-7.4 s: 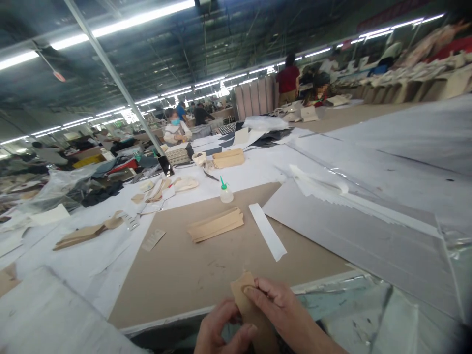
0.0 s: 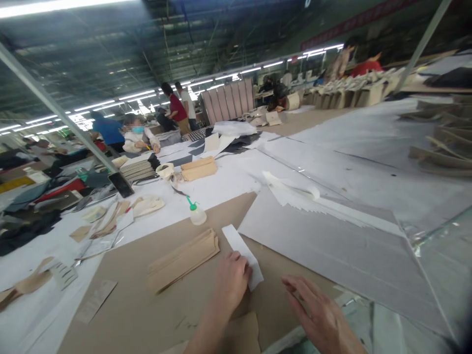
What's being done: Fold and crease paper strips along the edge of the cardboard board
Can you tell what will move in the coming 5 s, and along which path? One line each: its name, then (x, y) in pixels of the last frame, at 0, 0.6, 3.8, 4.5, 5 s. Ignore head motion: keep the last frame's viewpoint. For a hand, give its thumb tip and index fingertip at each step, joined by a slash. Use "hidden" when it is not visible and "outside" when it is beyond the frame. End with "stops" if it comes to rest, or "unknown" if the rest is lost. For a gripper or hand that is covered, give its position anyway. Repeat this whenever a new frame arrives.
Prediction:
white paper strip: (242, 253) (250, 256) outside outside outside
left hand: (248, 268)/(247, 272) (251, 274)/(256, 280) outside outside outside
right hand: (291, 291)/(281, 281) (292, 287)/(281, 283) (241, 352)/outside (249, 334)/(258, 341) (248, 334)/(256, 341)

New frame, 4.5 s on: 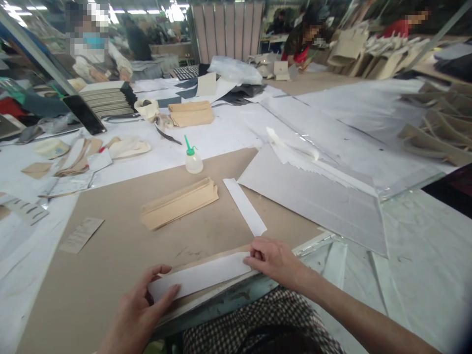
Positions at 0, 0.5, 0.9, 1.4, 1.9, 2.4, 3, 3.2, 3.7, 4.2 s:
left hand: (179, 283)/(167, 273) (179, 284)/(168, 275) (160, 282)/(160, 278) (159, 285)/(158, 275) (160, 285)/(158, 278) (166, 283)/(160, 276) (166, 280)/(160, 275) (165, 282)/(161, 276) (162, 283)/(152, 276) (186, 304)/(201, 289)
right hand: (249, 258)/(257, 262) (248, 258)/(254, 262) (244, 256)/(254, 261) (241, 259)/(255, 260) (243, 257)/(255, 260) (248, 257)/(255, 262) (248, 256)/(254, 261) (248, 254)/(255, 259) (250, 258)/(238, 261) (251, 259)/(238, 260)

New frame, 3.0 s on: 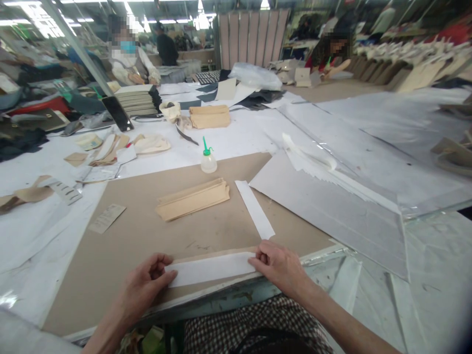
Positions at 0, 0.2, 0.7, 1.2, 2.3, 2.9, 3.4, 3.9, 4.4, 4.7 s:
left hand: (177, 268)/(171, 263) (176, 270)/(172, 265) (173, 270)/(165, 263) (194, 293)/(208, 281) (197, 290)/(209, 272) unknown
right hand: (256, 258)/(262, 264) (256, 256)/(262, 262) (258, 260)/(245, 261) (258, 261)/(245, 261) (245, 286)/(226, 275) (234, 285)/(230, 257) (270, 263)/(263, 257) (257, 258)/(250, 245) (250, 247)/(247, 241) (254, 242)/(253, 250)

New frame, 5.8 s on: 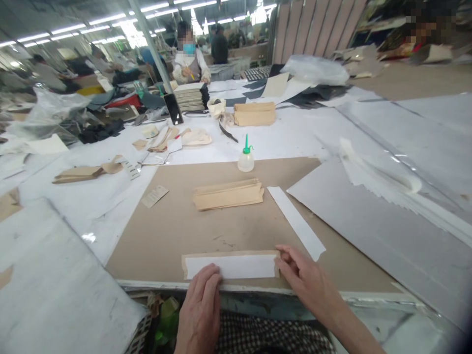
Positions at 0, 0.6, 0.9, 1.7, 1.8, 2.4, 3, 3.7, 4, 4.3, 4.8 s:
tan strip: (232, 263) (228, 265) (226, 265) (240, 263) (235, 263) (230, 262) (231, 253) stops
white paper strip: (232, 266) (227, 269) (224, 269) (216, 263) (202, 265) (192, 272) (186, 273) (230, 263) (222, 268) (226, 263) (230, 264)
left hand: (214, 288)/(222, 278) (261, 288)/(260, 276) (263, 279)/(260, 281) (198, 255)/(205, 254) (182, 260)/(188, 251) (169, 264)/(176, 252) (160, 267)/(165, 256) (225, 301)/(229, 300) (198, 289)/(189, 269) (200, 289)/(203, 273) (205, 286)/(211, 270)
right hand: (280, 257)/(274, 251) (278, 264)/(272, 248) (271, 272)/(265, 252) (284, 261)/(279, 249) (286, 260)/(280, 249) (285, 266)/(272, 250) (252, 282)/(235, 276) (238, 268)/(235, 246) (241, 273)/(233, 249) (236, 266)/(232, 249) (236, 264)/(234, 252)

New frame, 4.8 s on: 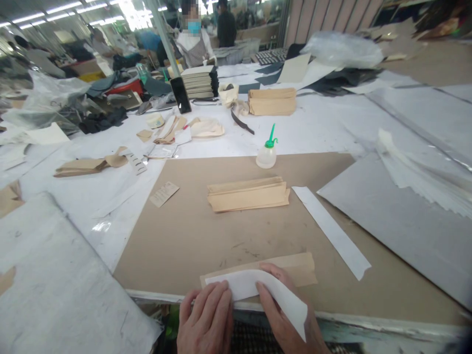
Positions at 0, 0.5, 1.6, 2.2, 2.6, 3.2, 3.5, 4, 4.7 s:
left hand: (229, 308)/(237, 291) (240, 304)/(240, 279) unknown
right hand: (267, 284)/(263, 268) (267, 278)/(262, 263) (305, 271)/(302, 261) (306, 268)/(302, 256) (306, 270)/(301, 257) (304, 287)/(294, 282) (308, 270)/(307, 272) (312, 270)/(308, 253) (311, 272)/(305, 252)

